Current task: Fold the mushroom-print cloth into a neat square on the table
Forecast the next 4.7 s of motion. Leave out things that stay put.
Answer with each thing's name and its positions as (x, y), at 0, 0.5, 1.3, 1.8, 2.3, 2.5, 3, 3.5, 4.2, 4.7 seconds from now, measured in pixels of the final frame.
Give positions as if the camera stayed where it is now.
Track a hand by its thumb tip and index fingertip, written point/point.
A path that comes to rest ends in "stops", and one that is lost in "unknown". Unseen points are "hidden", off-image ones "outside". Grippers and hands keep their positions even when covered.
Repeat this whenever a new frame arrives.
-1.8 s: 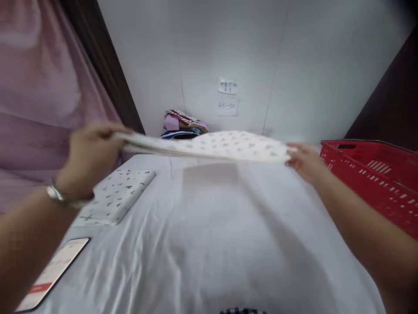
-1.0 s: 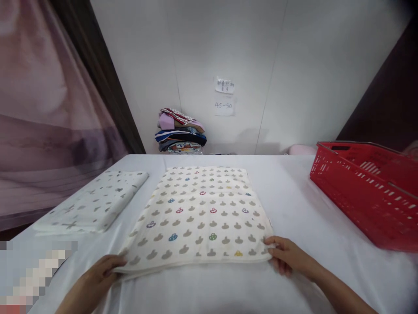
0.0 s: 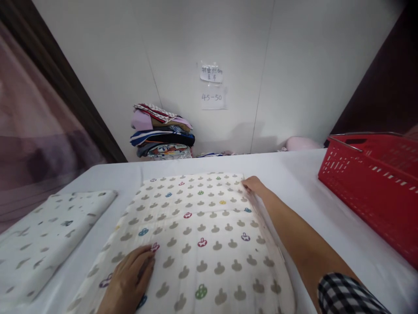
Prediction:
left hand: (153, 264)/(154, 254) (153, 263)/(154, 255) (152, 262)/(155, 250) (154, 261)/(157, 248) (177, 193)/(181, 188) (188, 181)/(190, 176) (191, 174)/(193, 173) (200, 186)/(197, 179) (190, 205)/(190, 194) (193, 228)/(193, 211)
right hand: (241, 184)/(244, 187) (239, 181)/(243, 185) (246, 180)/(246, 181) (245, 184)/(248, 185) (229, 178)/(227, 177) (227, 177)/(225, 176) (229, 173)/(229, 174) (214, 182)/(215, 174) (224, 181)/(228, 174) (231, 228)/(231, 210)

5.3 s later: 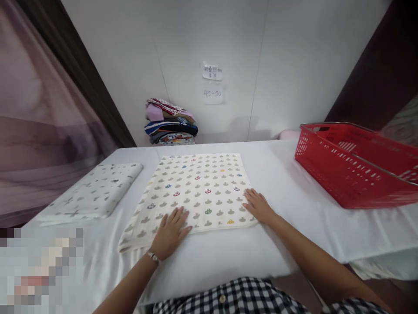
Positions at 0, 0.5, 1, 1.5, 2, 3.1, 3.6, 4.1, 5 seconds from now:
mushroom-print cloth: (196, 192) (203, 189) (205, 189) (210, 190) stops
left hand: (190, 228)/(191, 213) (165, 243)/(167, 229) (132, 249)/(144, 233) (152, 260)/(163, 244) (190, 241)/(192, 238) (190, 236)/(192, 236) (192, 240)/(194, 238) (194, 237)/(195, 235) (193, 232)/(194, 233)
right hand: (244, 204)/(243, 194) (250, 227)/(243, 216) (255, 221)/(242, 215) (270, 217)/(258, 211) (226, 229)/(223, 229) (226, 226)/(222, 227) (225, 228)/(222, 231) (225, 232)/(222, 231) (226, 225)/(222, 226)

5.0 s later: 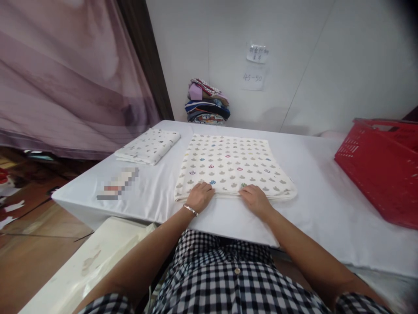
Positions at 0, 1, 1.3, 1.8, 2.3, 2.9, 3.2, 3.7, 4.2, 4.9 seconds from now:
left hand: (213, 191)/(213, 192) (211, 193)/(211, 196) (211, 194)/(211, 196) (211, 185)/(210, 188) (211, 193)/(211, 197) (207, 194)/(212, 194) (205, 190)/(210, 191) (196, 194)/(202, 194) (184, 194)/(195, 191) (185, 205)/(198, 198)
right hand: (242, 193)/(239, 194) (241, 195)/(239, 196) (241, 197)/(239, 197) (245, 187)/(242, 189) (245, 193)/(241, 194) (248, 196)/(241, 195) (257, 193)/(247, 190) (272, 196)/(261, 191) (283, 194)/(270, 187) (291, 201)/(281, 196)

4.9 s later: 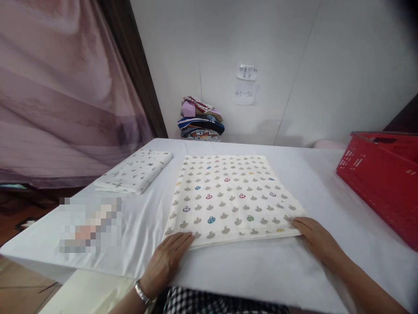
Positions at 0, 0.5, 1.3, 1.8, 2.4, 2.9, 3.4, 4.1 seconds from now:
left hand: (178, 250)/(194, 237) (181, 251)/(194, 240) (156, 255)/(169, 241) (166, 262)/(166, 253) (159, 260)/(165, 254) (162, 261)/(174, 243) (165, 262)/(174, 255) (185, 228)/(184, 210)
right hand: (303, 231)/(291, 224) (247, 253)/(236, 233) (234, 233)/(228, 215) (214, 245)/(209, 225) (215, 250)/(210, 226) (177, 242)/(172, 226) (176, 217)/(176, 202) (178, 186)/(181, 176)

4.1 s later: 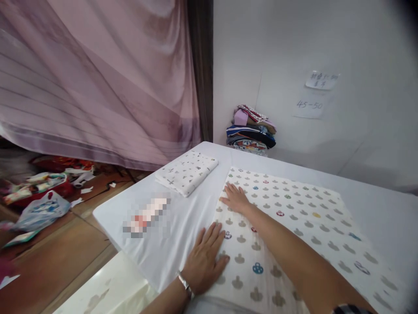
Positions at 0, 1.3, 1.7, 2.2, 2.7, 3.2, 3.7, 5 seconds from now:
mushroom-print cloth: (286, 232) (286, 232) (286, 232) (286, 232) (290, 242) (289, 239) (291, 240) (269, 212)
left hand: (224, 258)/(226, 233) (222, 252)/(225, 229) (224, 249)/(225, 229) (225, 250)/(225, 230) (205, 291)/(220, 280) (204, 271)/(217, 264) (210, 267)/(216, 258) (230, 180)/(224, 182)
right hand: (221, 198)/(224, 187) (294, 197)/(293, 191) (338, 256)/(333, 238) outside/(367, 285) outside outside outside (337, 214)/(334, 210)

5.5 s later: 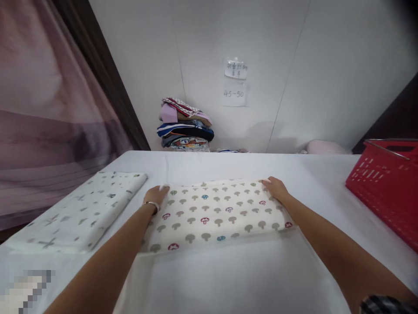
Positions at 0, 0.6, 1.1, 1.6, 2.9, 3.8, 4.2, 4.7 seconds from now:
mushroom-print cloth: (217, 214) (218, 212) (219, 210) (218, 209) (214, 212) (232, 239) (241, 239) (242, 241)
left hand: (167, 186)/(165, 190) (169, 185)/(165, 189) (204, 188)/(201, 186) (209, 184)/(208, 183) unknown
right hand: (265, 180)/(267, 184) (264, 180)/(267, 182) (248, 182)/(249, 176) (245, 180)/(247, 181) (287, 215)/(289, 204) (233, 257)/(229, 236) (220, 285)/(214, 260) outside/(185, 308)

